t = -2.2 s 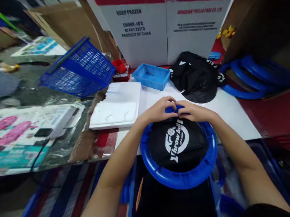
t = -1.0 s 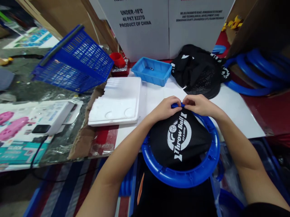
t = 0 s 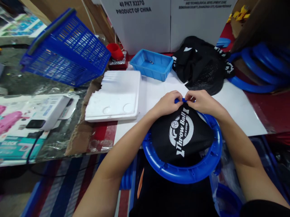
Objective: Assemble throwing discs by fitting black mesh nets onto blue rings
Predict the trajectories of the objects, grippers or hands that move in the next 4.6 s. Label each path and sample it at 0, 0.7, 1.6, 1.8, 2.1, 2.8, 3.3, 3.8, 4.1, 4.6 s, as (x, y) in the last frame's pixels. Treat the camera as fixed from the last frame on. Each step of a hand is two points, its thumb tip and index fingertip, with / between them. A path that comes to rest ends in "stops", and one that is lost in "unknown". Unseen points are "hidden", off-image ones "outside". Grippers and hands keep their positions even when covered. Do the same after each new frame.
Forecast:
blue ring with black mesh net: (182, 140) (180, 139) (185, 133) stops
left hand: (181, 103)/(181, 104) (183, 102)/(181, 102) (176, 118)/(173, 108) (171, 103)/(169, 103) (169, 102)/(167, 103) (168, 101)/(167, 104) (171, 103)/(168, 103) (168, 101)/(167, 103) stops
right hand: (188, 102)/(185, 102) (188, 103)/(184, 104) (186, 108)/(183, 106) (187, 102)/(187, 103) (188, 99)/(188, 100) (187, 98)/(188, 100) stops

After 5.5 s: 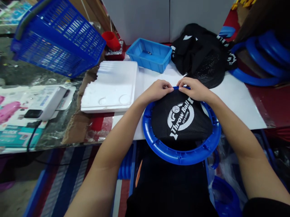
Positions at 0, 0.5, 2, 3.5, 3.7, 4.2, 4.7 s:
blue ring with black mesh net: (182, 125) (182, 126) (179, 105) (180, 122) (181, 121) (181, 121) (181, 124)
left hand: (173, 89)/(172, 92) (173, 90)/(171, 92) (164, 82)/(158, 85) (169, 92)/(165, 92) (168, 89)/(167, 90) (169, 89)/(167, 92) (167, 93)/(165, 94)
right hand: (178, 90)/(179, 92) (178, 90)/(179, 91) (186, 95)/(183, 88) (187, 89)/(188, 91) (187, 88)/(188, 91) (188, 88)/(188, 92) (190, 91)/(192, 95)

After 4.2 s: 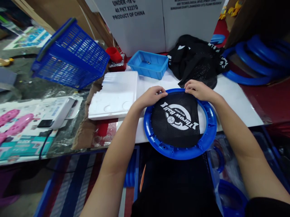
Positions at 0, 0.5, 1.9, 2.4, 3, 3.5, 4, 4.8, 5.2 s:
left hand: (167, 94)/(166, 97) (166, 98)/(164, 98) (166, 95)/(165, 98) (172, 94)/(172, 96) (172, 94)/(172, 90) (171, 95)/(171, 92) (171, 94)/(173, 95) (174, 94)/(175, 93) (175, 97)/(177, 96)
right hand: (185, 92)/(186, 95) (187, 94)/(189, 97) (187, 94)/(187, 97) (181, 93)/(181, 95) (181, 93)/(182, 95) (181, 93)/(181, 96) (180, 93)/(179, 96) (176, 94)/(175, 95) (182, 89)/(181, 89)

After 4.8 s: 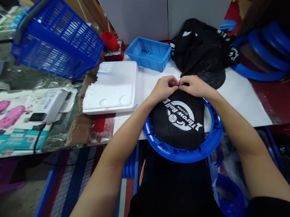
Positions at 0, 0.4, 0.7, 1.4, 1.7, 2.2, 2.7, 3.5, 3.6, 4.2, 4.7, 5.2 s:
blue ring with black mesh net: (183, 123) (183, 123) (184, 111) (186, 123) (176, 113) (179, 110) (179, 109) (184, 107) (185, 108) (185, 108) (185, 110) (186, 111)
left hand: (176, 87)/(178, 87) (177, 92)/(179, 90) (166, 87)/(169, 86) (177, 103)/(174, 99) (167, 100)/(161, 96) (167, 97)/(165, 91) (163, 90)/(168, 90) (165, 81)/(166, 83) (165, 82)/(166, 81) (165, 83)/(167, 84) (172, 95)/(173, 89) (169, 82)/(170, 84)
right hand: (179, 88)/(178, 89) (186, 83)/(184, 82) (195, 92)/(198, 91) (189, 106)/(190, 104) (190, 104)/(194, 100) (193, 96)/(198, 93) (197, 91)/(199, 91) (199, 81)/(203, 84) (200, 81)/(204, 84) (198, 83)/(202, 85) (192, 91)/(190, 88) (193, 81)/(194, 81)

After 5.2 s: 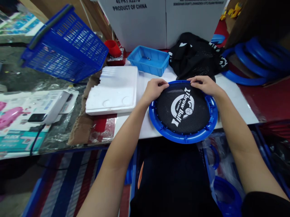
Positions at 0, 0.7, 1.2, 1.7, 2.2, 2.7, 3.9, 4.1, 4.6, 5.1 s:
blue ring with black mesh net: (184, 112) (183, 111) (181, 113) (180, 117) (181, 122) (181, 121) (180, 121) (180, 121) (180, 122) (176, 124)
left hand: (168, 85)/(168, 87) (167, 86)/(167, 80) (166, 87)/(168, 86) (173, 98)/(175, 94) (172, 92)/(173, 93) (172, 90)/(172, 92) (172, 90)/(174, 89) (173, 89)/(175, 89) (172, 88)/(175, 88) (178, 97)/(180, 93)
right hand: (189, 85)/(190, 85) (187, 84)/(190, 87) (187, 88)/(188, 89) (189, 93)/(181, 93) (183, 92)/(183, 93) (185, 89)/(183, 93) (179, 89)/(177, 90) (180, 90)/(178, 91) (181, 89)/(179, 91) (197, 74)/(192, 75)

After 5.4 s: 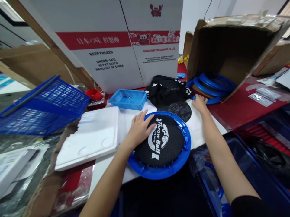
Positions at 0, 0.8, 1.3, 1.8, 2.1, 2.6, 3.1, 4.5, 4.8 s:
blue ring with black mesh net: (159, 144) (161, 143) (156, 154) (160, 149) (159, 150) (161, 152) (163, 155) (164, 152) (164, 151)
blue plastic ring: (204, 92) (192, 76) (184, 89) (182, 91) stops
left hand: (156, 124)/(155, 116) (175, 145)/(174, 131) (172, 142)/(173, 136) (159, 125)/(160, 125) (152, 123)/(155, 122) (152, 122)/(154, 123) (151, 124)/(154, 122) (155, 120)/(157, 119) (155, 121)/(157, 118)
right hand: (194, 100)/(195, 95) (198, 88)/(197, 81) (177, 103)/(174, 94) (167, 115)/(168, 115) (164, 129)/(164, 127) (164, 121)/(168, 122) (164, 121)/(168, 122) (162, 120)/(163, 123) (160, 120)/(162, 122)

